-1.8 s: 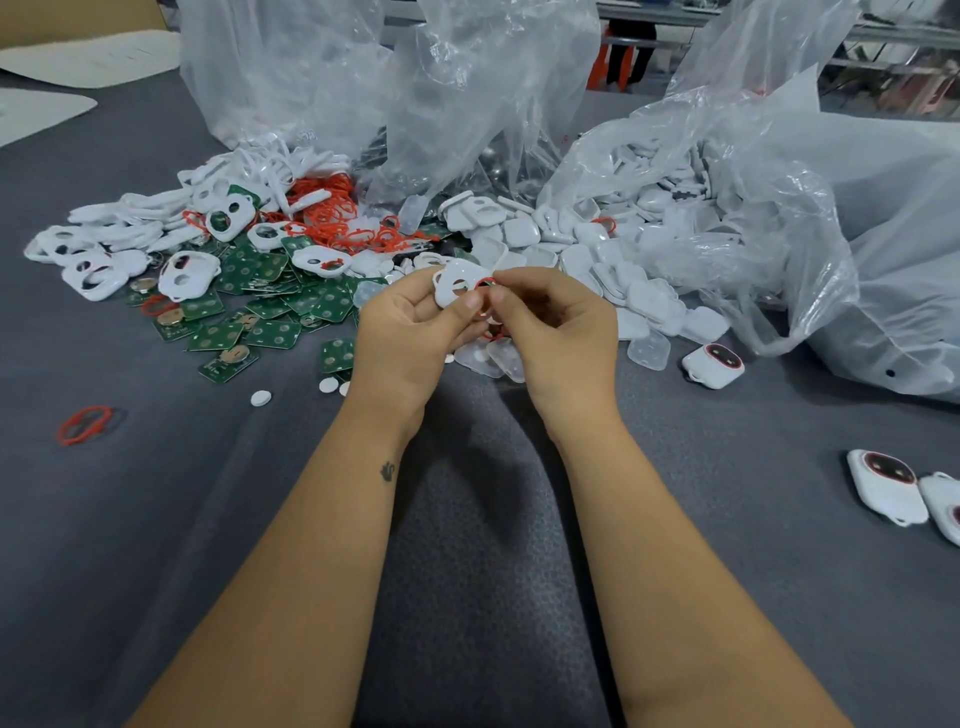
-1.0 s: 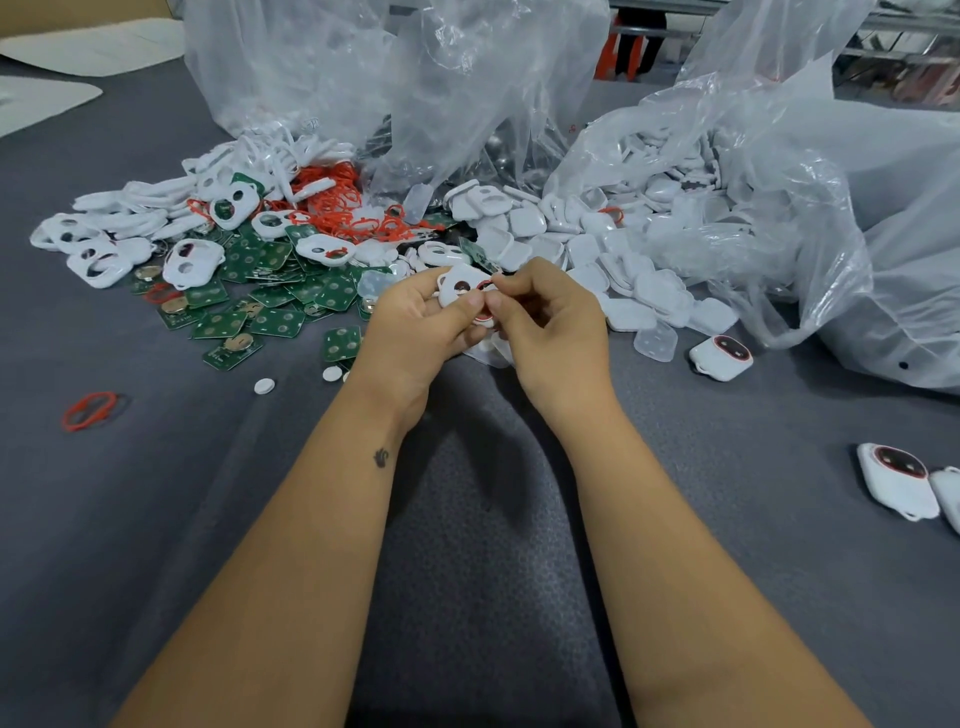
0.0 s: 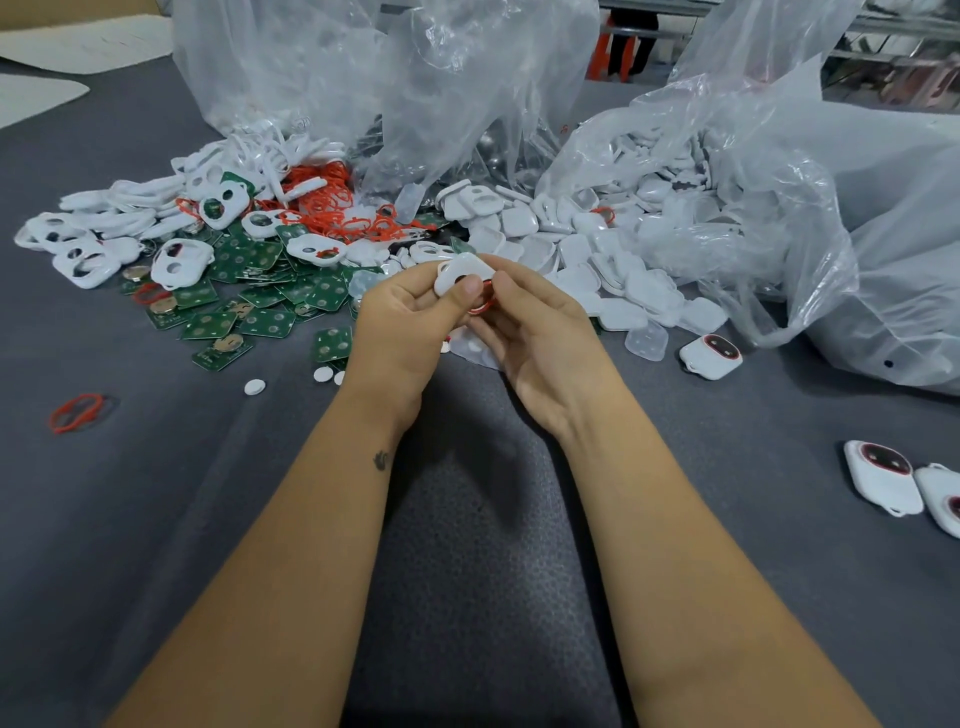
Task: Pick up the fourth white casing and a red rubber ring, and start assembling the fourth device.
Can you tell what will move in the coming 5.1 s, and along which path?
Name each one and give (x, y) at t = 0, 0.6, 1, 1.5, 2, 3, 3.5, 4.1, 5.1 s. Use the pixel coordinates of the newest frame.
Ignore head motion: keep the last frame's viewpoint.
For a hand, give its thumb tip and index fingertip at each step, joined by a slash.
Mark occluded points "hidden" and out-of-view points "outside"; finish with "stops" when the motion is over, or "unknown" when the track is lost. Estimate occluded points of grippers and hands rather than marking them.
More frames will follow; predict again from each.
white plastic casing: (463, 276) (467, 277) (460, 275) (484, 255) (485, 248) (497, 266) (477, 271) (484, 283) (389, 271)
red rubber ring: (483, 297) (480, 298) (475, 280) (485, 270) (485, 265) (496, 284) (478, 277) (485, 276) hidden
left hand: (474, 284)/(486, 272) (480, 290)/(488, 276) (465, 276)/(479, 269) (462, 272)/(476, 244) (479, 290)/(475, 230) (487, 283)/(494, 252) (459, 269)/(470, 280) (467, 263)/(491, 288) (372, 247)/(399, 249)
right hand: (491, 281)/(474, 264) (493, 280)/(474, 264) (506, 272)/(473, 265) (499, 281)/(491, 279) (496, 280)/(487, 269) (512, 256)/(503, 296) (467, 298)/(463, 297) (500, 273)/(479, 288) (474, 308)/(438, 291)

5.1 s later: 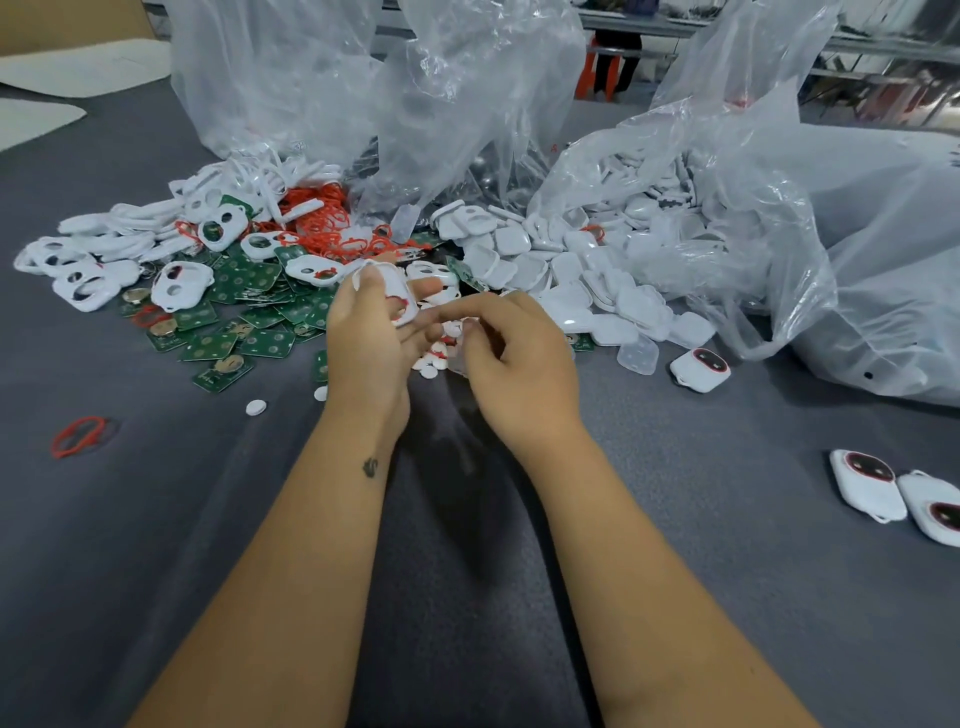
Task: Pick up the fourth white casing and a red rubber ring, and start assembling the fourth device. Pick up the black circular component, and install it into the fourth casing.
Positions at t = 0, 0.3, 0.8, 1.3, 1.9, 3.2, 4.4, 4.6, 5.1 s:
white plastic casing: (387, 291) (374, 287) (381, 282) (395, 287) (429, 288) (459, 295) (482, 296) (487, 297) (481, 274)
black oval insert: hidden hidden hidden (474, 292) (506, 281) (505, 283) (490, 309) (493, 310) (491, 301)
left hand: (370, 269)/(396, 270) (384, 282)/(393, 271) (385, 276)/(398, 267) (391, 275)/(409, 264) (442, 290)/(453, 275) (463, 300)/(471, 291) (472, 296)/(499, 298) (484, 301)/(509, 301) (466, 293)/(478, 275)
right hand: (470, 327)/(436, 310) (548, 319)/(526, 304) (468, 307)/(455, 294) (471, 300)/(452, 289) (511, 281)/(500, 283) (513, 298)/(513, 285) (503, 298)/(505, 290) (503, 298)/(516, 284) (473, 297)/(475, 288)

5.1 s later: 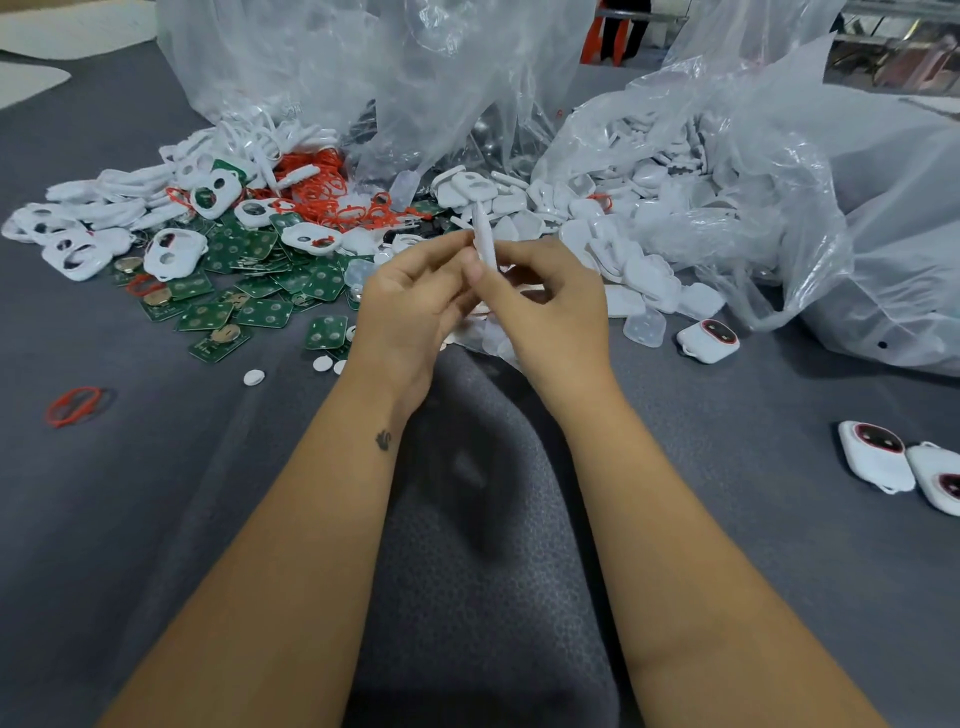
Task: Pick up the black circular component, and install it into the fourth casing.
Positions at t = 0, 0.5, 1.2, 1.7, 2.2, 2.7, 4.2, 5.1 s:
white plastic casing: (485, 240) (495, 245) (491, 249) (488, 243) (467, 250) (385, 238) (368, 237) (392, 237)
black oval insert: (495, 268) (494, 258) (492, 264) (491, 257) (472, 263) (403, 245) (385, 245) (404, 248)
left hand: (469, 260)/(481, 241) (467, 257)/(461, 236) (472, 254)/(484, 254) (464, 249)/(475, 243) (459, 256)/(478, 269) (400, 247)/(409, 236) (382, 244)/(388, 233) (400, 247)/(409, 230)
right hand: (476, 264)/(479, 255) (509, 259)/(490, 264) (508, 257)/(489, 270) (512, 250)/(490, 262) (474, 289)/(466, 270) (516, 289)/(491, 252) (491, 289)/(453, 265) (445, 295)/(447, 295)

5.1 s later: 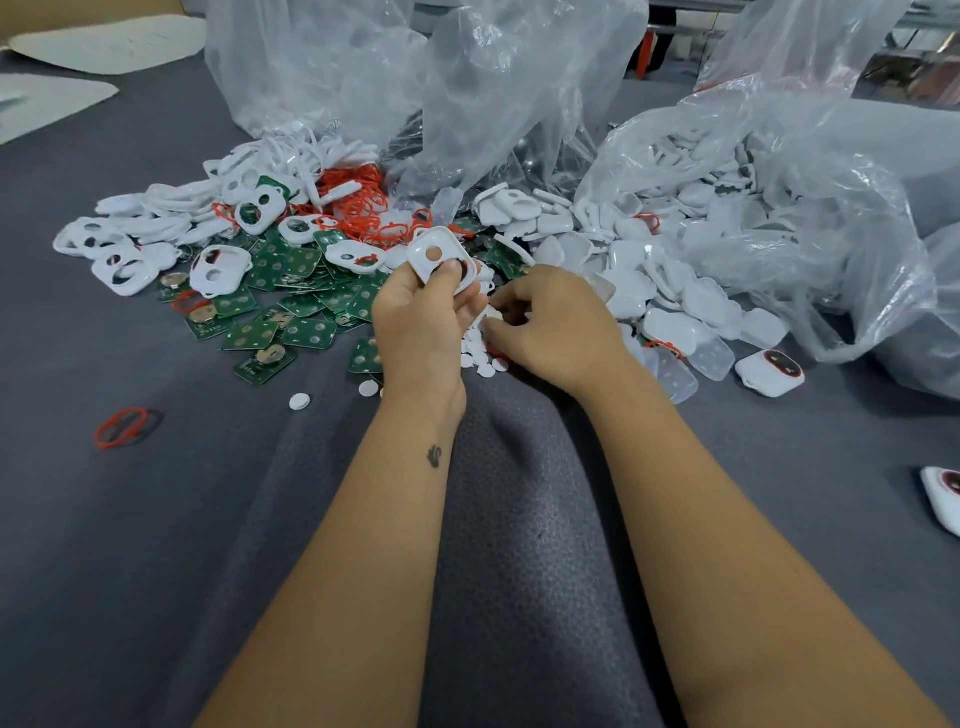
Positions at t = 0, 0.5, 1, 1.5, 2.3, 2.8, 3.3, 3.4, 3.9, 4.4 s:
white plastic casing: (442, 260) (480, 264) (526, 294) (529, 297) (490, 282) (517, 294) (536, 310) (536, 311) (538, 309) (546, 308)
black oval insert: (454, 272) (492, 279) (533, 309) (536, 313) (486, 297) (526, 309) (534, 322) stops
small white round button: hidden (550, 277) (575, 274) (575, 272) (512, 298) (545, 293) (545, 302) (544, 302) (544, 301) hidden
left hand: (449, 270)/(461, 253) (489, 275)/(504, 265) (531, 303)/(547, 285) (532, 306)/(549, 289) (500, 301)/(508, 296) (525, 305)/(545, 297) (542, 323)/(561, 318) (541, 323)/(558, 316) (546, 320)/(560, 317) (547, 321)/(568, 308)
right hand: (492, 319)/(492, 318) (553, 278)/(549, 273) (567, 290)/(570, 265) (576, 283)/(582, 263) (521, 307)/(513, 302) (548, 299)/(549, 290) (556, 303)/(550, 299) (555, 303)/(548, 298) (554, 302)/(549, 299) (550, 304)/(577, 287)

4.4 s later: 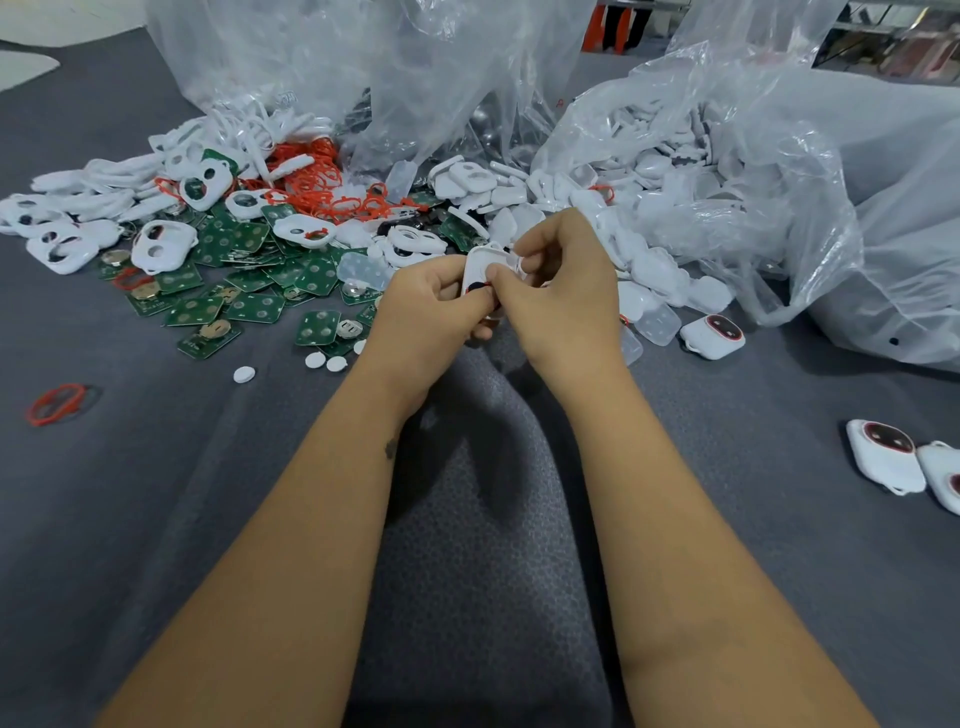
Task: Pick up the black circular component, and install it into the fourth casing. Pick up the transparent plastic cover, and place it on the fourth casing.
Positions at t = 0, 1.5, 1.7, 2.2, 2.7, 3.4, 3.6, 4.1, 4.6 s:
white plastic casing: (489, 275) (461, 263) (454, 264) (451, 266) (452, 266) (455, 266) (454, 266) (451, 266) (467, 268)
black oval insert: (478, 288) (463, 277) (456, 276) (455, 278) (455, 278) (459, 279) (459, 279) (464, 278) (470, 277)
transparent plastic cover: hidden (572, 325) (559, 309) (536, 252) (520, 231) (513, 236) (512, 242) (511, 246) (483, 245)
left hand: (492, 288)/(512, 274) (441, 257)/(473, 258) (447, 252)/(468, 260) (447, 257)/(464, 260) (447, 259)/(463, 260) (453, 256)/(467, 258) (456, 255)/(469, 260) (476, 267)/(477, 257) (442, 248)/(475, 245)
right hand: (493, 271)/(515, 251) (558, 316)/(576, 307) (577, 322)/(566, 319) (560, 270)/(562, 239) (547, 251)/(546, 236) (527, 259)/(536, 226) (525, 269)/(520, 223) (521, 259)/(518, 251) (508, 252)/(510, 240)

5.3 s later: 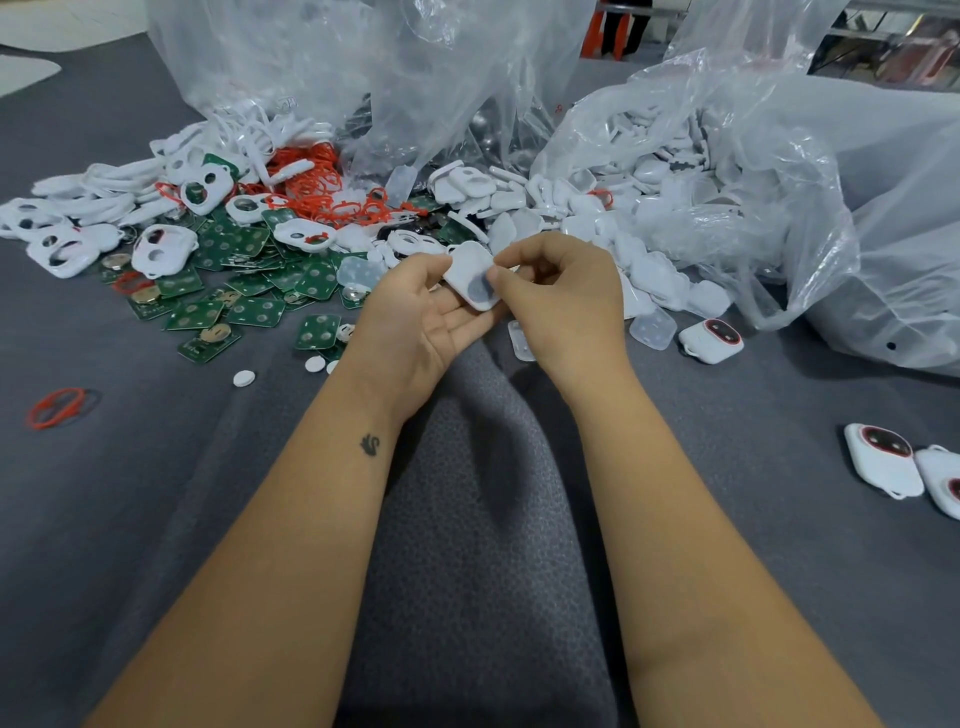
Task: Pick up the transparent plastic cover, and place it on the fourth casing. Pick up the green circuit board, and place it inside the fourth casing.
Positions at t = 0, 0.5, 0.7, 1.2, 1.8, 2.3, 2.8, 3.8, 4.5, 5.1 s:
white plastic casing: (473, 276) (472, 277) (470, 283) (437, 266) (246, 246) (293, 251) (411, 262) (431, 271) (444, 265) (456, 278)
black oval insert: (480, 288) (481, 289) (481, 293) (450, 269) (262, 245) (307, 252) (420, 265) (442, 273) (455, 267) hidden
transparent plastic cover: (474, 273) (475, 278) (472, 285) (441, 268) (253, 246) (298, 251) (414, 264) (436, 272) (449, 265) hidden
green circuit board: (317, 332) (317, 332) (317, 332) (317, 332) (321, 336) (421, 317) (463, 260) (498, 244) (507, 252) (469, 263)
left hand: (455, 266)/(490, 266) (471, 283)/(468, 260) (473, 297)/(475, 264) (437, 272)/(452, 250) (232, 237)/(249, 218) (272, 242)/(291, 228) (394, 246)/(413, 237) (419, 254)/(448, 248) (422, 256)/(453, 250) (441, 256)/(478, 257)
right hand: (491, 275)/(494, 267) (505, 276)/(500, 259) (500, 280)/(490, 269) (516, 260)/(499, 261) (326, 353)/(299, 293) (420, 336)/(397, 298) (458, 296)/(467, 236) (499, 257)/(512, 211) (523, 251)/(522, 233) (487, 255)/(487, 251)

